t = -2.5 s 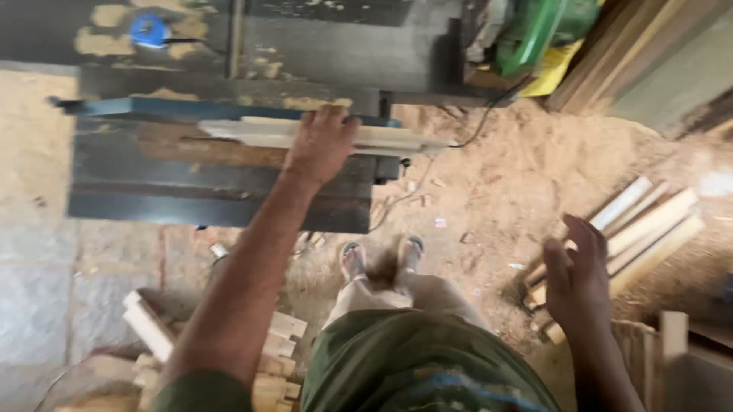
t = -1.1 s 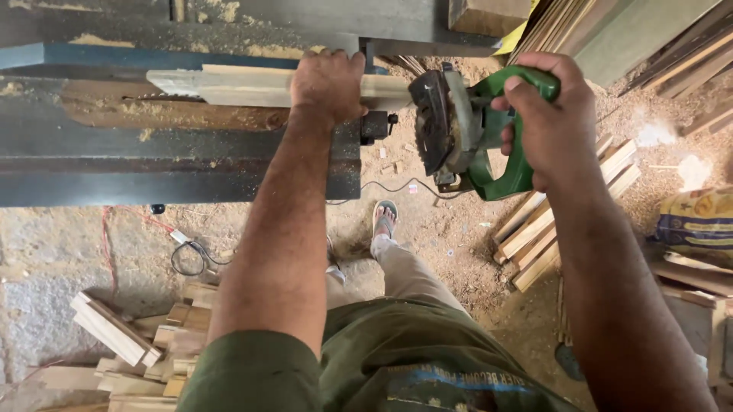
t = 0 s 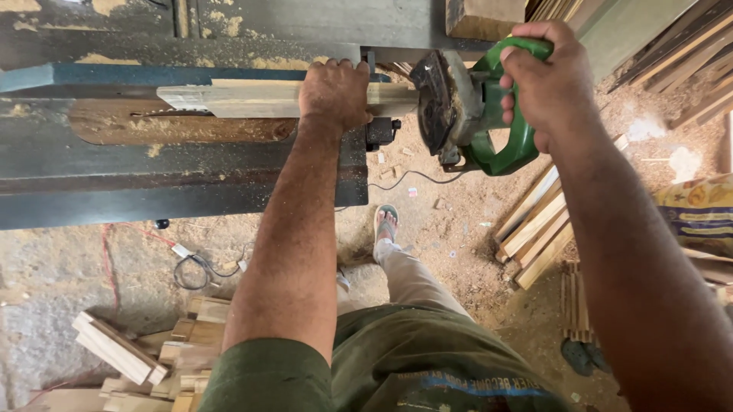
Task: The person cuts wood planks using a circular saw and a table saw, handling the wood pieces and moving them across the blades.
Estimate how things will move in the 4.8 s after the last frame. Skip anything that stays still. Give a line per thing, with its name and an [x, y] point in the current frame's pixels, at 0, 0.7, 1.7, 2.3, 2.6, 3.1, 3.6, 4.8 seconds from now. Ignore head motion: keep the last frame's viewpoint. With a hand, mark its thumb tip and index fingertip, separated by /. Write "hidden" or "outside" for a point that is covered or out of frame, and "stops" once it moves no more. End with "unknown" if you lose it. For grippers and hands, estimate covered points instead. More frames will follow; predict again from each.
green handheld circular saw: [475, 111] [470, 82] [567, 273] [549, 245] [564, 250] [581, 238] [498, 130] [477, 98]
greyish wooden plank with tenons: [292, 100] [294, 101] [373, 88] [337, 147] [362, 145] [332, 107] [306, 100] [302, 98]
left hand: [374, 124]/[352, 79] [377, 123]/[354, 79] [392, 109]/[376, 74] [287, 120]/[275, 144] [318, 120]/[287, 148] [335, 81]/[272, 75] [366, 122]/[341, 78] [369, 117]/[346, 71]
right hand: [505, 54]/[514, 37] [496, 16]/[494, 20] [600, 248]/[607, 238] [593, 226]/[588, 226] [608, 231]/[619, 221] [622, 213]/[632, 200] [538, 83]/[547, 65] [505, 33]/[513, 23]

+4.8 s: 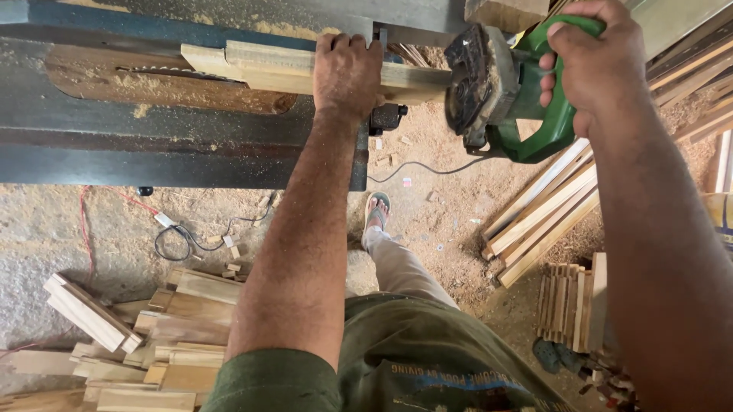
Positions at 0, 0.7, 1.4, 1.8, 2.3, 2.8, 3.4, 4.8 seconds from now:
green handheld circular saw: [515, 92] [555, 71] outside outside stops
greyish wooden plank with tenons: [321, 71] [318, 65] [362, 24] [396, 79] [502, 255] [399, 286] outside outside
left hand: [389, 100]/[371, 47] [372, 106]/[362, 66] [379, 112]/[369, 65] [398, 96]/[397, 83] [374, 197]/[371, 179] [280, 227]/[261, 227] [305, 370]/[297, 356] [411, 276]/[346, 267]
right hand: [555, 26]/[563, 16] outside outside [452, 99]/[481, 23] [474, 171]/[470, 178] [447, 220]/[453, 209] [375, 265]/[368, 236] [433, 230]/[412, 214]

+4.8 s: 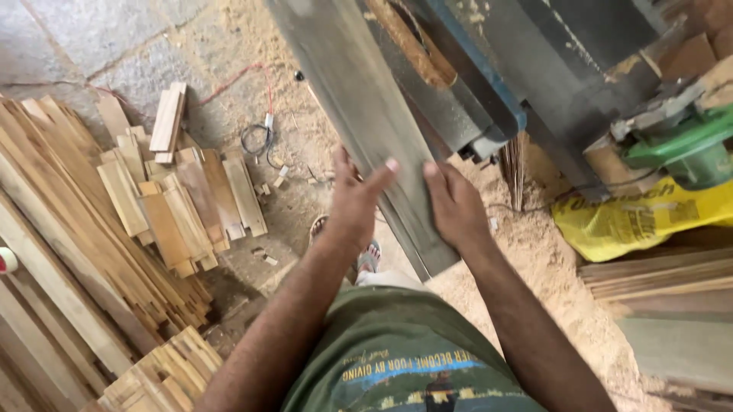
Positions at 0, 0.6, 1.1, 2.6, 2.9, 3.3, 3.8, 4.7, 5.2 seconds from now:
greyish wooden plank with tenons: [364, 120] [411, 213] [312, 223] [44, 143] stops
yellow-brown wooden plank with tenons: hidden hidden hidden hidden hidden [114, 386] [135, 378] [133, 360] [224, 289]
left hand: [391, 166]/[357, 136] [370, 209]/[348, 199] [353, 229]/[348, 209] [235, 329]/[197, 353] [225, 335]/[204, 354] [180, 343]/[147, 360] [156, 344]/[98, 390] [148, 338]/[113, 351] [149, 212]/[114, 211]
right hand: [432, 168]/[425, 167] [451, 239]/[453, 238] [415, 252]/[424, 233] [426, 171]/[440, 156] [441, 109]/[470, 88] [373, 123]/[401, 88] [383, 178]/[393, 156] [361, 181]/[369, 167] [336, 155]/[345, 147]

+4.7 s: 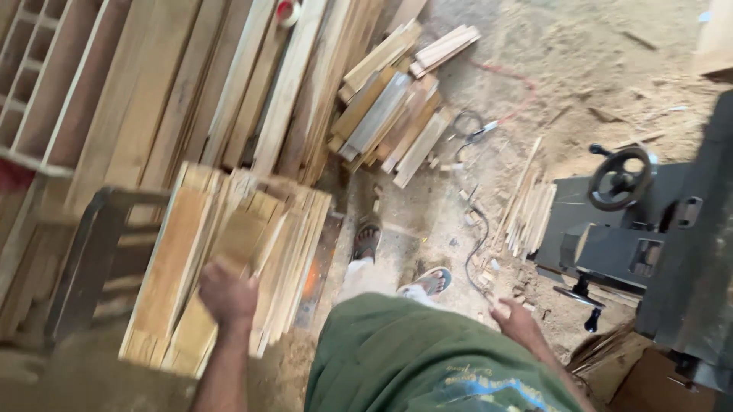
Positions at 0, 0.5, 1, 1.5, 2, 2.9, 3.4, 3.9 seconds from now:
yellow-brown wooden plank with tenons: [225, 280] [346, 305] [489, 335] outside outside [680, 377] [680, 369] [684, 371]
left hand: [247, 274]/[223, 262] [359, 209]/[339, 185] [470, 322]/[459, 284] outside outside outside outside/[681, 410] outside
right hand: [488, 311]/[497, 303] [501, 286]/[505, 281] [524, 372]/[523, 366] outside outside outside outside outside

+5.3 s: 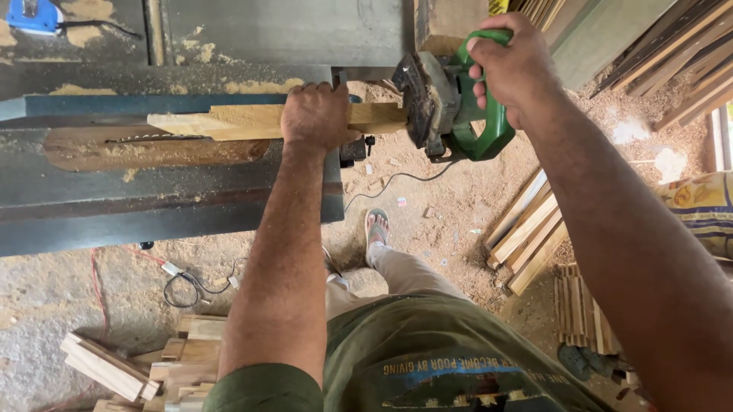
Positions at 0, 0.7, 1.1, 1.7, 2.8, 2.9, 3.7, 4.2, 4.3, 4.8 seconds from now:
green handheld circular saw: [452, 103] [614, 233] [605, 250] [594, 243] [450, 134] [445, 131] [435, 118] [432, 110] [431, 110] [437, 94]
yellow-brown wooden plank with tenons: [284, 121] [297, 128] [328, 104] [362, 166] [283, 114] stops
left hand: [362, 140]/[334, 100] [351, 144]/[333, 110] [287, 77]/[270, 76] [322, 144]/[293, 165] [348, 133]/[332, 91] stops
right hand: [473, 45]/[481, 32] [611, 205]/[616, 192] [623, 224]/[628, 211] [637, 227]/[615, 235] [483, 84]/[492, 68] [479, 79]/[488, 64] [472, 62]/[483, 49] [466, 51]/[479, 40] [466, 46]/[477, 36] [461, 25]/[467, 19]

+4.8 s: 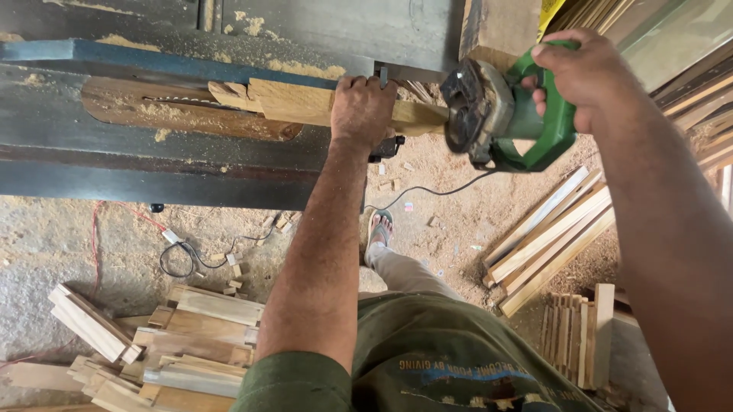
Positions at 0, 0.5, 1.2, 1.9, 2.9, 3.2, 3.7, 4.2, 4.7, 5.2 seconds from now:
green handheld circular saw: [506, 112] [550, 56] [520, 7] [527, 24] [527, 24] [527, 24] [527, 24] [527, 24] hidden hidden
yellow-brown wooden plank with tenons: [334, 108] [345, 110] [338, 124] [385, 162] [301, 224] [292, 244] [382, 230] [403, 291] [278, 354] [198, 409]
left hand: [394, 130]/[386, 91] [391, 131]/[387, 98] [395, 140]/[382, 102] [416, 169]/[434, 149] [305, 249]/[307, 218] [313, 261]/[319, 232] [415, 268]/[443, 250] [363, 305]/[336, 313] [357, 401]/[336, 398] outside
right hand: [537, 49]/[541, 43] outside outside [527, 194]/[490, 190] [409, 269]/[396, 236] [443, 212]/[410, 194] [445, 228]/[447, 216] [441, 297]/[432, 265] [317, 359]/[307, 341] [387, 288]/[369, 262]

